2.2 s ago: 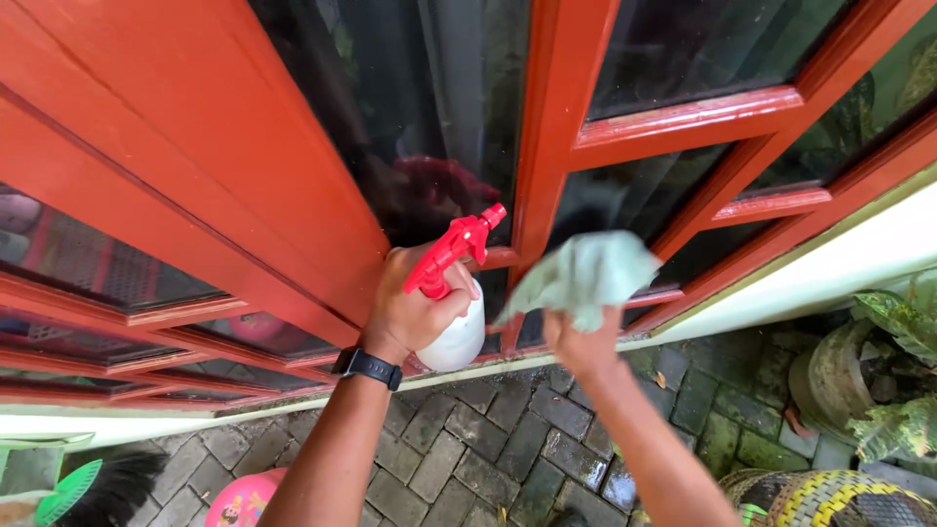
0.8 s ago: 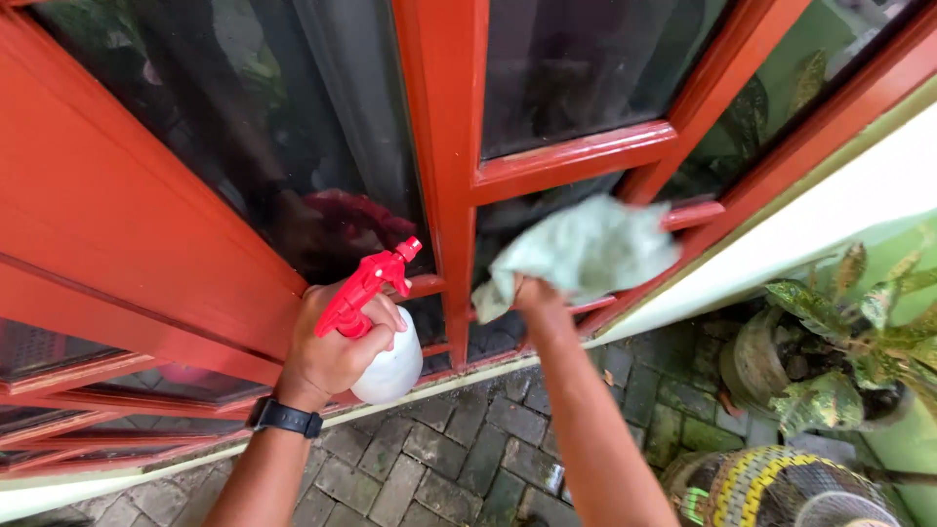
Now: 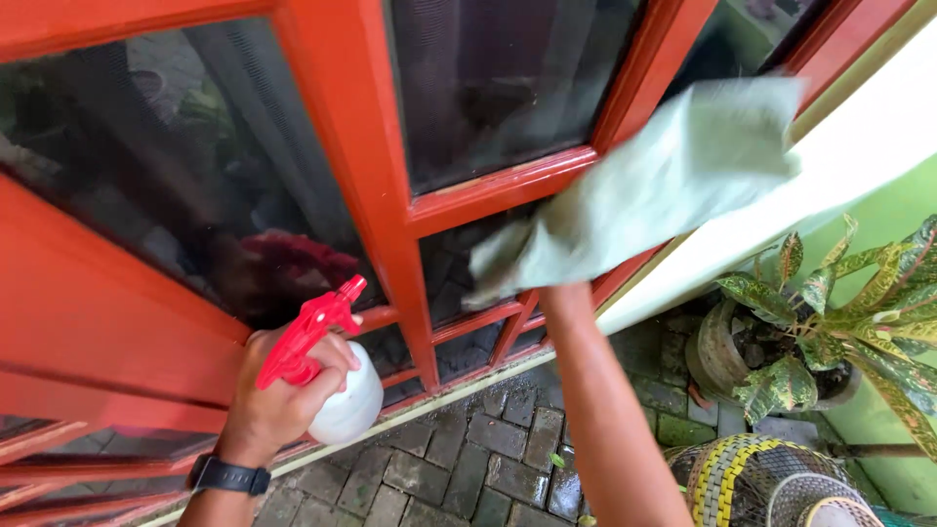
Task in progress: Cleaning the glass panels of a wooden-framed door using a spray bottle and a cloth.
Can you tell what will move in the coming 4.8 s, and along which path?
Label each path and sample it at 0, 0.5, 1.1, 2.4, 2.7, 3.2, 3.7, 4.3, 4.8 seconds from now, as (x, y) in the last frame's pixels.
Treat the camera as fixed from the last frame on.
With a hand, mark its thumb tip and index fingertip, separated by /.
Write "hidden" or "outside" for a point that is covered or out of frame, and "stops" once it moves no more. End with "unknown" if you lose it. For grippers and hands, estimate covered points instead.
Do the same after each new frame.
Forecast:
white spray bottle with red trigger: (331, 376) (337, 361) (333, 369) (343, 355) (339, 353) (341, 353) (338, 351) (331, 353) (330, 353)
pale green cloth: (651, 183) (591, 290) (518, 293) (449, 282) (461, 355) (501, 161) (494, 351) (575, 181) (510, 316)
left hand: (337, 365)/(338, 370) (339, 355)/(340, 363) (341, 361)/(338, 368) (353, 343)/(350, 346) (351, 344)/(347, 352) (353, 341)/(347, 348) (349, 342)/(346, 348) (341, 348)/(337, 356) (340, 347)/(337, 357)
right hand: (547, 223)/(561, 195) (531, 293)/(535, 288) (467, 311)/(489, 272) (404, 304)/(402, 283) (451, 375)/(439, 351) (414, 224)/(425, 195) (511, 345)/(505, 332) (492, 227)/(513, 202) (491, 347)/(504, 308)

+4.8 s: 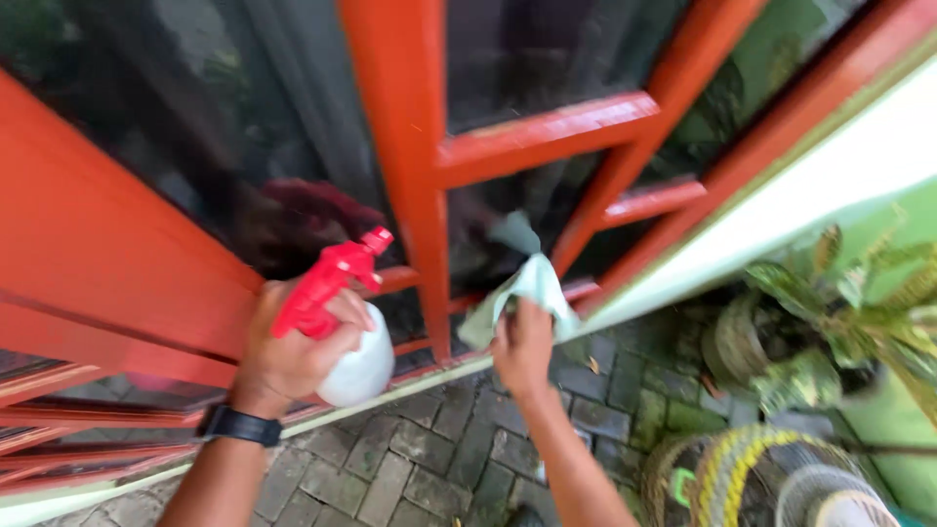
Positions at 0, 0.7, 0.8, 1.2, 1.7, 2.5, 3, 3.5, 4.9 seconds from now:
white spray bottle with red trigger: (343, 331) (345, 338) (352, 342) (353, 341) (363, 321) (345, 452) outside (195, 514) (278, 513)
pale green cloth: (527, 297) (657, 267) (634, 250) (531, 249) (583, 201) (510, 282) (528, 235) (448, 248) (563, 248)
left hand: (354, 325)/(350, 336) (347, 332)/(347, 343) (352, 334)/(352, 344) (361, 332)/(360, 339) (360, 319)/(362, 324) (326, 471)/(352, 416) outside/(249, 471) (195, 505)/(182, 416) outside/(289, 405)
right hand: (505, 328)/(522, 288) (674, 234)/(652, 214) (639, 214)/(640, 189) (491, 261)/(503, 239) (548, 194)/(575, 172) (484, 271)/(486, 270) (465, 216)/(464, 223) (547, 184)/(524, 176) (571, 189)/(532, 171)

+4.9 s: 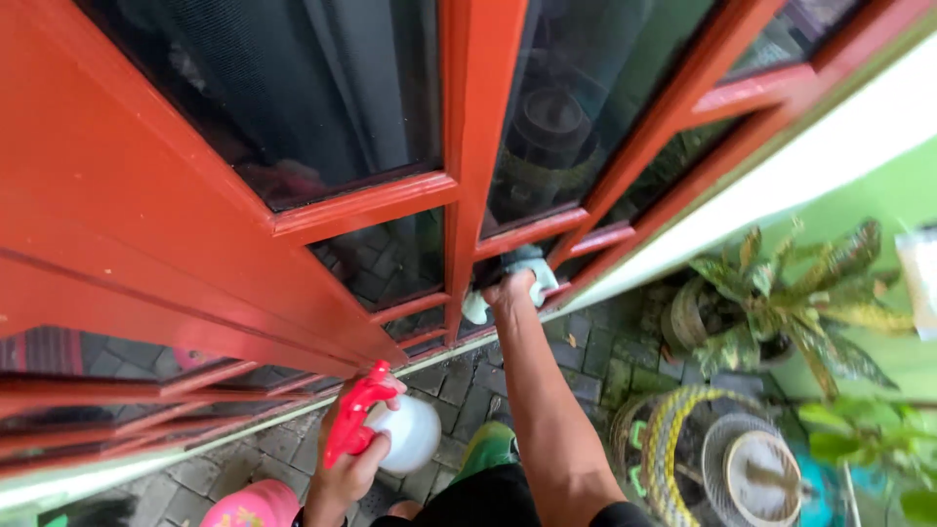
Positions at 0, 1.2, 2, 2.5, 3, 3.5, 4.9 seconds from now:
white spray bottle with red trigger: (387, 426) (437, 383) (414, 392) (420, 393) (438, 383) (477, 388) (448, 410)
pale green cloth: (518, 281) (513, 295) (540, 262) (532, 267) (524, 269) (520, 292) (519, 275)
left hand: (381, 433)/(389, 388) (431, 385)/(435, 341) (410, 393)/(416, 350) (417, 401)/(420, 363) (430, 396)/(435, 350) (488, 362)/(478, 332) (452, 379)/(447, 351)
right hand: (524, 243)/(500, 229) (502, 250)/(485, 236) (549, 217)/(526, 193) (542, 233)/(524, 214) (554, 235)/(513, 219) (551, 271)/(507, 251) (537, 242)/(515, 227)

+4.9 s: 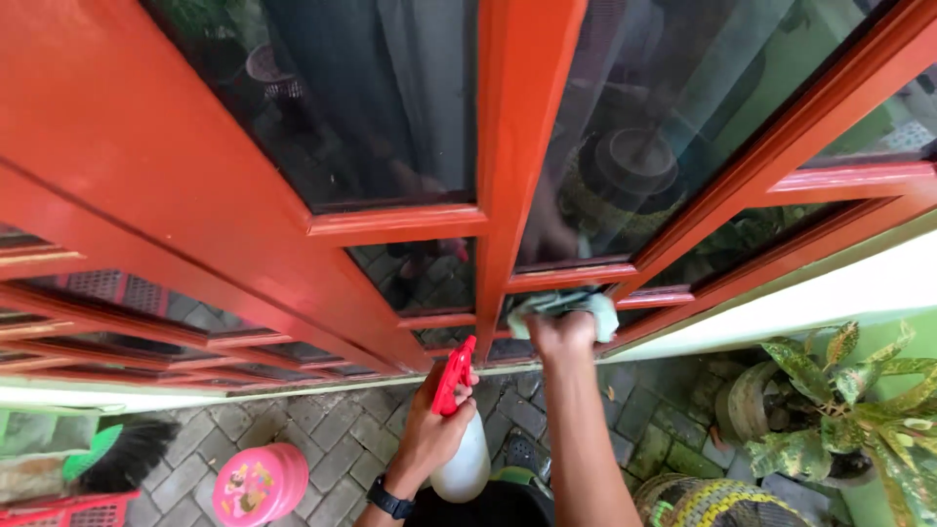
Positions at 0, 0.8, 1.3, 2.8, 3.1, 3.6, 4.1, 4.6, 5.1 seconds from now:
white spray bottle with red trigger: (458, 429) (451, 399) (466, 408) (423, 438) (427, 430) (424, 431) (418, 424) (398, 433) (417, 463)
pale green cloth: (565, 310) (573, 313) (575, 322) (566, 311) (554, 313) (538, 324) (612, 360) (556, 324) (552, 319)
left hand: (470, 398)/(471, 370) (450, 386)/(451, 356) (466, 390)/(473, 355) (435, 426)/(425, 386) (433, 419)/(425, 380) (433, 422)/(426, 380) (425, 417)/(423, 379) (410, 430)/(413, 390) (429, 456)/(430, 411)
right hand: (592, 280)/(571, 260) (603, 288)/(576, 263) (606, 267)/(602, 267) (572, 267)/(558, 243) (550, 278)/(549, 259) (509, 322)/(513, 314) (577, 342)/(574, 340) (516, 324)/(524, 322) (518, 293)/(525, 287)

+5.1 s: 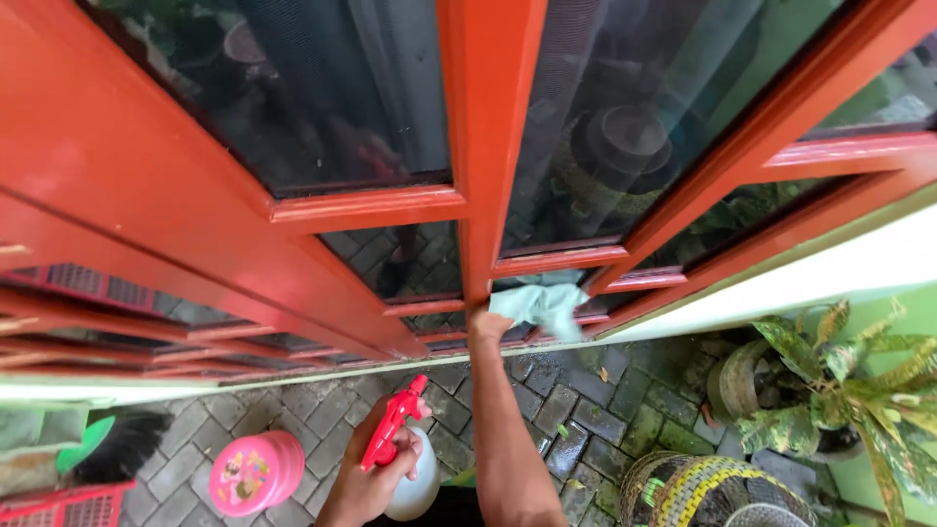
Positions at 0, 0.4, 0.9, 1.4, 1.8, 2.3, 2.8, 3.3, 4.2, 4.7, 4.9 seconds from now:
white spray bottle with red trigger: (404, 454) (410, 452) (420, 445) (415, 445) (432, 438) (441, 416) (442, 414) (433, 412) (447, 420) (433, 430) (424, 431)
pale green cloth: (539, 306) (540, 285) (525, 296) (516, 307) (512, 314) (519, 302) (525, 301) (519, 301) (523, 323) (528, 311) (539, 314)
left hand: (416, 447)/(416, 402) (420, 445)/(417, 405) (429, 439)/(428, 401) (427, 432)/(424, 391) (446, 423)/(446, 383) (456, 405)/(458, 374) (458, 407)/(460, 368) (449, 405)/(452, 366) (461, 408)/(468, 368) (446, 422)/(450, 385) (436, 420)/(437, 377)
right hand: (504, 281)/(511, 275) (529, 276)/(523, 260) (548, 269)/(531, 246) (548, 267)/(533, 242) (544, 265)/(525, 241) (555, 258)/(538, 239) (559, 267)/(544, 251) (551, 267)/(536, 252) (560, 286)/(541, 265) (487, 315)/(496, 302) (505, 322)/(504, 311)

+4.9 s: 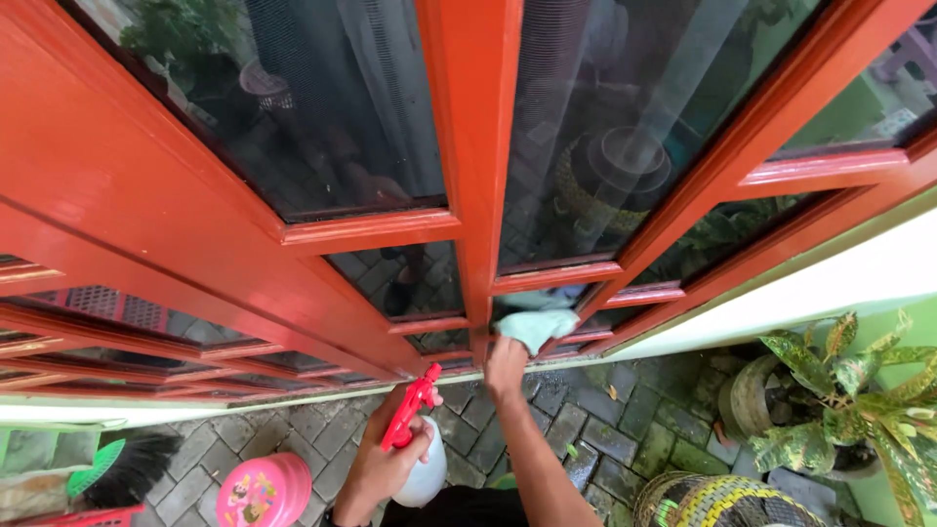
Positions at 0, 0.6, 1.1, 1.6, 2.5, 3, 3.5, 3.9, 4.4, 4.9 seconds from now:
white spray bottle with red trigger: (417, 441) (406, 443) (411, 441) (395, 463) (382, 456) (388, 450) (398, 453) (401, 450) (398, 454) (391, 457)
pale green cloth: (534, 326) (531, 326) (517, 328) (510, 329) (502, 311) (507, 307) (527, 332) (499, 327) (471, 334) (485, 329)
left hand: (429, 430)/(430, 387) (422, 435)/(425, 394) (425, 433)/(431, 390) (414, 450)/(415, 413) (395, 444)/(391, 403) (397, 441)/(396, 399) (407, 443)/(406, 403) (410, 440)/(407, 400) (406, 442)/(404, 401) (402, 445)/(400, 404)
right hand: (500, 334)/(499, 324) (511, 327)/(534, 309) (500, 317)/(527, 304) (481, 320)/(487, 327) (526, 301)/(482, 281) (553, 281)/(507, 258) (576, 299)/(560, 276) (564, 310)/(535, 286) (568, 294)/(528, 267) (566, 304)/(523, 281)

